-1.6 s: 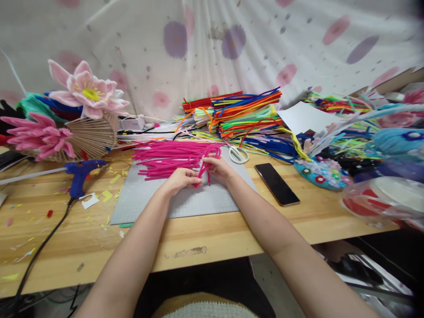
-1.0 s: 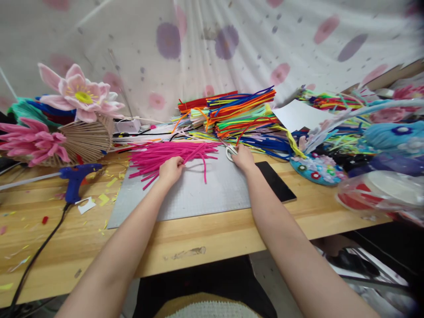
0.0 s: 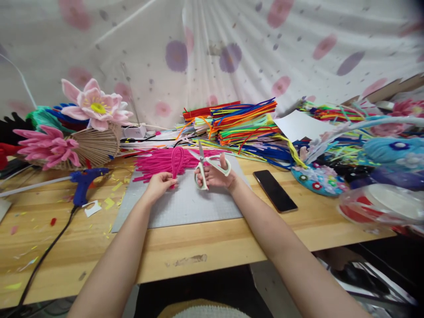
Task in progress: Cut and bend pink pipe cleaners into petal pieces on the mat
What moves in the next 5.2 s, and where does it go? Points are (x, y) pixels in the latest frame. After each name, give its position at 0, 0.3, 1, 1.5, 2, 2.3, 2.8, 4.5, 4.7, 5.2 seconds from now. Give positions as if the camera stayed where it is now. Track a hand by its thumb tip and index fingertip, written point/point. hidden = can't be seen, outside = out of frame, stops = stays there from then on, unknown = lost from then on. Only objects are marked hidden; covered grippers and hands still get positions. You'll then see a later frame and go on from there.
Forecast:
white-handled scissors: (206, 166) (203, 165) (206, 162) (207, 163) (225, 150) (231, 154) (230, 159) (233, 164) stops
long pink pipe cleaner: (177, 161) (188, 165) (192, 164) (188, 164) (181, 164) (175, 169) hidden hidden hidden hidden
long pink pipe cleaner: (208, 173) (208, 173) (208, 173) (208, 173) (208, 173) (208, 173) (208, 173) (194, 150) (190, 149) (189, 155)
left hand: (196, 179)/(192, 178) (204, 184)/(200, 183) (204, 183)/(201, 183) (196, 181)/(196, 182) (186, 179)/(187, 177) (178, 173)/(180, 172) (191, 179)/(182, 159) (193, 168)/(197, 171) (194, 167)/(199, 169) (204, 174)/(208, 172)
right hand: (233, 150)/(214, 169) (229, 152)/(211, 171) (234, 148)/(214, 165) (219, 159)/(216, 168) (235, 149)/(234, 154) (247, 158)/(248, 156) (248, 162)/(249, 157) (218, 156)/(222, 158) (212, 161)/(216, 161) (207, 166)/(212, 165)

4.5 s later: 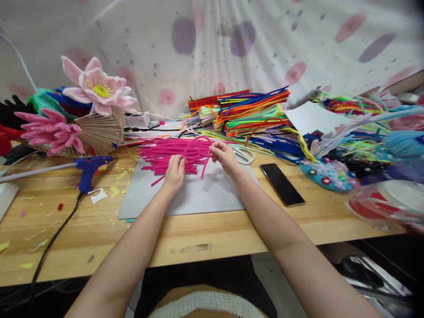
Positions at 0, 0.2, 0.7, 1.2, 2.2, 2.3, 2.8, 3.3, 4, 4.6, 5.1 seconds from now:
white-handled scissors: (240, 154) (240, 154) (240, 154) (240, 154) (240, 154) (240, 154) (237, 151) (230, 142) (205, 157) (208, 154) (209, 154)
long pink pipe cleaner: (201, 139) (196, 138) (195, 144) (195, 144) (202, 155) (197, 157) (182, 154) (177, 153) (188, 157) (192, 155) (190, 158)
left hand: (199, 158)/(203, 161) (200, 157)/(205, 159) (209, 164)/(214, 163) (211, 164)/(213, 164) (201, 168)/(205, 173) (197, 165)/(200, 171) (189, 162)/(192, 168) (185, 162)/(189, 166) (198, 165)/(198, 168) (199, 165)/(200, 168) (198, 165)/(201, 171)
right hand: (225, 146)/(229, 148) (219, 151)/(223, 151) (214, 155)/(218, 156) (213, 156)/(217, 156) (233, 144)/(235, 146) (244, 144)/(244, 146) (254, 155)/(255, 150) (244, 137)/(239, 142) (229, 143)/(210, 160) (232, 142)/(212, 156) (227, 142)/(217, 158)

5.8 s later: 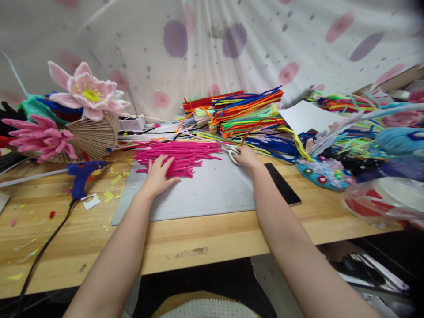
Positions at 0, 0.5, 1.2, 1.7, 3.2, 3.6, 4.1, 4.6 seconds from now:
pile of pink pipe cleaners: (174, 156) (178, 150) stops
left hand: (194, 176)/(190, 157) (203, 159)/(202, 150) (194, 163)/(195, 163) (201, 162)/(204, 161) (209, 172)/(211, 173) (208, 172)/(210, 172) (210, 174)/(212, 175) (213, 177)/(214, 177)
right hand: (249, 155)/(249, 154) (249, 153)/(251, 149) (250, 154)/(251, 149) (206, 164)/(207, 164) (205, 158)/(210, 161) (203, 159)/(209, 161) (208, 159)/(203, 160) (208, 159)/(206, 161)

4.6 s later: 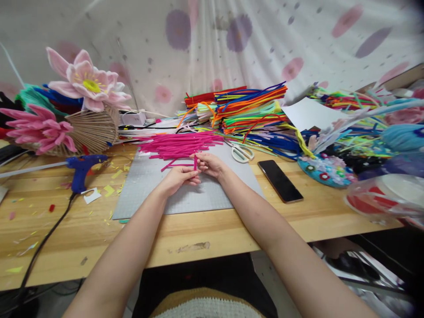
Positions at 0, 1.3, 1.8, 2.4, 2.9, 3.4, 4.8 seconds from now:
short pink pipe cleaner: (195, 163) (198, 178) stops
short pink pipe cleaner: (182, 165) (185, 164) (189, 169) (189, 153) (185, 160) (188, 161) (194, 162)
right hand: (210, 154)/(207, 156) (214, 165)/(215, 167) (213, 164)/(212, 165) (210, 152)/(215, 153) (203, 160)/(207, 160) (203, 161)/(207, 161) (210, 155)/(214, 156)

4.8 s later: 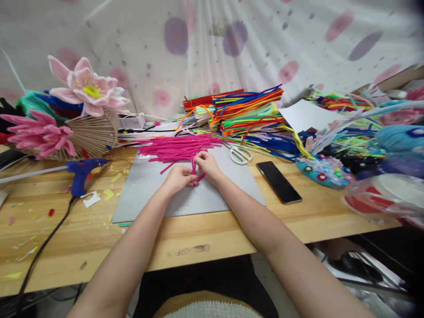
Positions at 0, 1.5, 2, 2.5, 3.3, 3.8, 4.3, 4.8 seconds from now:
short pink pipe cleaner: (193, 165) (192, 166) (194, 167) (180, 186) stops
short pink pipe cleaner: hidden hidden hidden (188, 161) (181, 145) (186, 161) (186, 165) (189, 164)
left hand: (217, 177)/(213, 176) (212, 177)/(214, 174) (211, 178)/(213, 175) (195, 165)/(193, 166) (184, 145)/(184, 146) (198, 159)/(203, 160) (206, 168)/(208, 167) (203, 166)/(207, 167)
right hand: (209, 158)/(213, 158) (206, 155)/(206, 157) (207, 156)/(213, 158) (213, 159)/(215, 161) (209, 142)/(211, 144) (206, 159)/(204, 157) (203, 163)/(206, 163) (205, 160)/(209, 162)

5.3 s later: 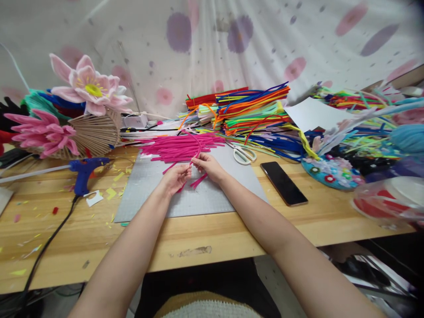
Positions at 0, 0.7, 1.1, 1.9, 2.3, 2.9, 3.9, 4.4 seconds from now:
left hand: (204, 165)/(206, 165) (197, 160)/(199, 150) (195, 161)/(197, 158) (207, 165)/(208, 165) (209, 167)/(208, 168) (215, 174)/(215, 174) (219, 175)/(217, 176) (214, 173)/(212, 173)
right hand: (207, 158)/(211, 161) (210, 167)/(216, 167) (212, 162)/(216, 163) (205, 160)/(206, 163) (204, 162)/(206, 163) (213, 154)/(206, 155) (212, 153)/(211, 153) (213, 149)/(215, 156)

